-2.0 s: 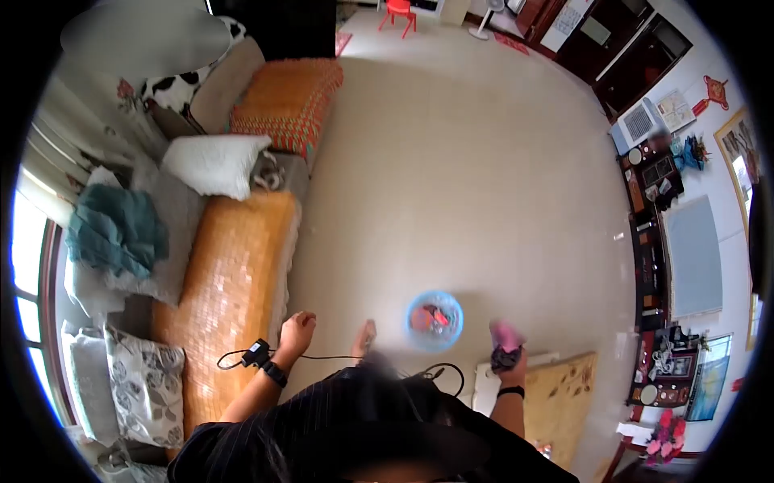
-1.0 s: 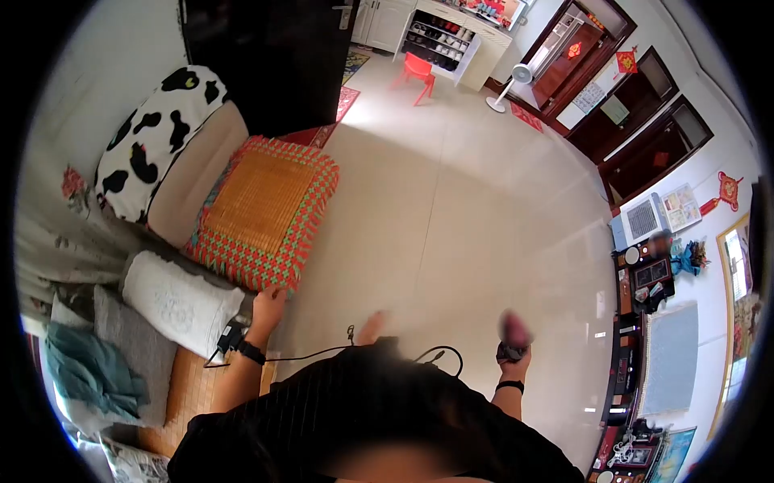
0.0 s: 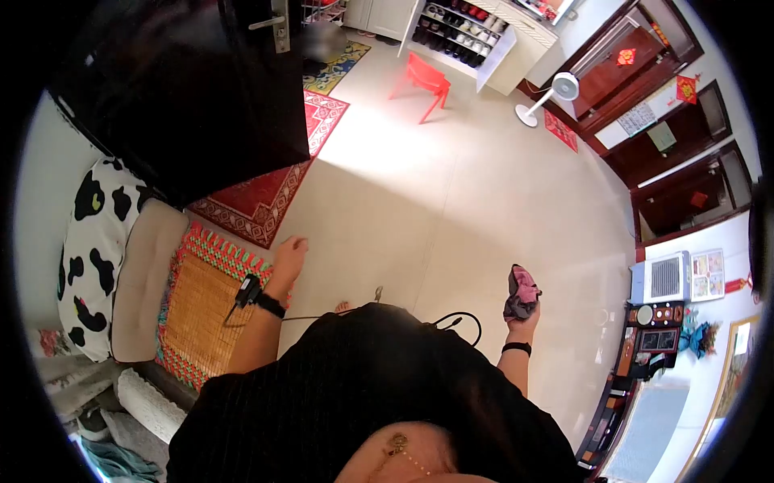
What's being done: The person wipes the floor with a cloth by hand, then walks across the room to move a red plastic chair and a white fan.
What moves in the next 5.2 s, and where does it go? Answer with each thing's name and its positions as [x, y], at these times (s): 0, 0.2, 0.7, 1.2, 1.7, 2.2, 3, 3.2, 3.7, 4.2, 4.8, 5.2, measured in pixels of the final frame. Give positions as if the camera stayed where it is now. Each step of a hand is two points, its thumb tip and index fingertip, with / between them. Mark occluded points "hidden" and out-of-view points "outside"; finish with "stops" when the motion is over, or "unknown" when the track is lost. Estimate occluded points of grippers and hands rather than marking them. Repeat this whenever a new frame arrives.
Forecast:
pink and gray cloth: [521, 293] [522, 243] [501, 113] [460, 48] [394, 16] [388, 18] [373, 19] [371, 22] [343, 28] [337, 30] [319, 51] [327, 41]
red plastic chair: [423, 82] [423, 82] [423, 82] [423, 82] [423, 82] [423, 82] [423, 82] [423, 82] [423, 82] [423, 71] [385, 50] [372, 61]
black door with metal handle: [196, 94] [196, 94] [196, 94] [196, 94] [196, 94] [202, 125] [237, 82] stops
left hand: [306, 242]/[304, 240] [333, 178]/[331, 179] [356, 107]/[355, 112] [360, 64]/[361, 68] [307, 39]/[294, 36] [296, 54]/[279, 62] [379, 16]/[361, 18] [369, 19]/[359, 22] [339, 24]/[334, 29] [333, 26]/[330, 30] [311, 47]/[317, 49] [325, 37]/[324, 42]
right hand: [537, 295]/[529, 284] [536, 241]/[527, 232] [512, 111]/[503, 107] [466, 43]/[458, 43] [395, 9]/[390, 14] [388, 12]/[384, 17] [367, 17]/[363, 21] [376, 16]/[373, 23] [429, 55]/[427, 61] [428, 61]/[426, 60] [402, 33]/[403, 35] [394, 45]/[394, 47]

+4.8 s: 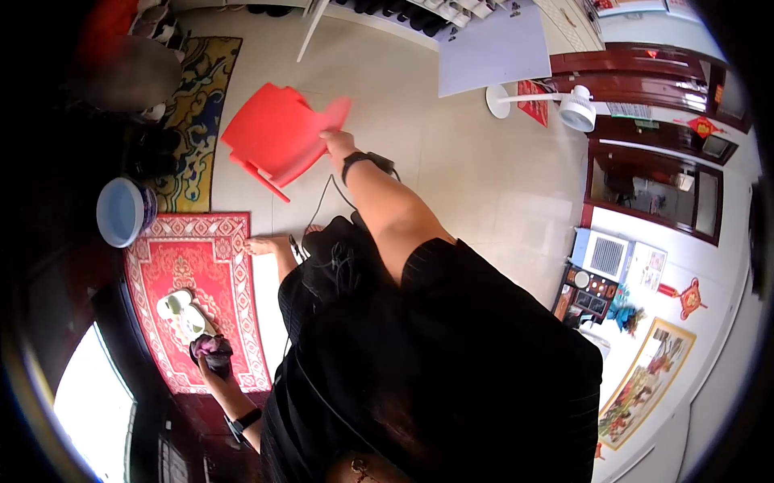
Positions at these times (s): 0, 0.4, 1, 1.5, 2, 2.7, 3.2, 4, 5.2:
pink and gray cloth: [213, 354] [206, 337] [192, 314] [294, 253] [355, 145] [440, 78] [536, 75] [543, 79] [515, 97]
red plastic chair: [281, 135] [260, 154] [254, 149] stops
white pedestal fan: [556, 105] [556, 105] [556, 105] [556, 105] [556, 105] [556, 105] [556, 105] [559, 103] [545, 90]
white shoe cabinet door: [493, 53] [493, 53] [493, 53] [493, 53] [502, 46] [480, 5] [498, 7] stops
left hand: [197, 356]/[201, 343] [195, 333]/[196, 325] [178, 308]/[177, 297] [278, 237]/[282, 226] [345, 131]/[343, 124] [443, 61]/[422, 65] [536, 66]/[530, 64] [546, 71]/[536, 70] [517, 90]/[504, 90]
right hand: [319, 132]/[322, 135] [301, 143]/[303, 146] [450, 124]/[448, 127] [528, 83]/[528, 84] [546, 66]/[544, 71] [516, 8]/[512, 12] [601, 120]/[596, 125] [592, 107]/[586, 106] [579, 84]/[571, 82]

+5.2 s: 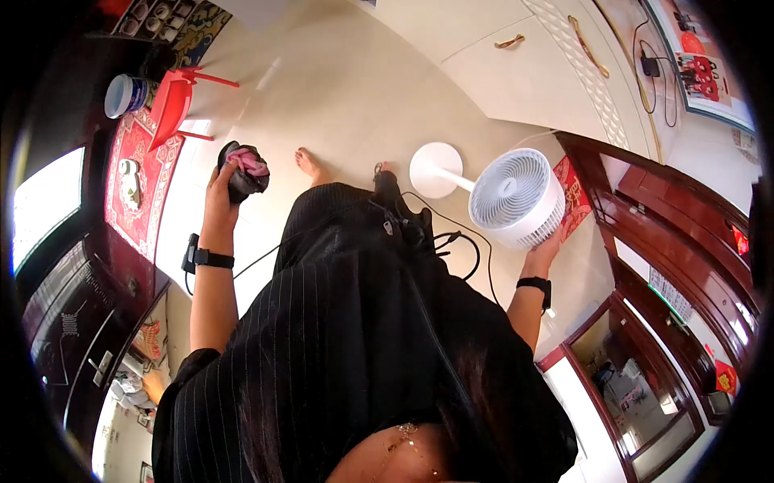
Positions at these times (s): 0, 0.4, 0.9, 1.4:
pink and gray cloth: [244, 170] [221, 174] [159, 168] [131, 175]
white pedestal fan: [502, 193] [475, 184] [457, 190] hidden
left hand: [232, 162]/[237, 154] [209, 165]/[217, 157] [147, 164]/[154, 158] [121, 176]/[127, 172]
right hand: [561, 222]/[554, 210] [529, 216]/[519, 207] [510, 223]/[504, 219] [487, 98]/[497, 106]

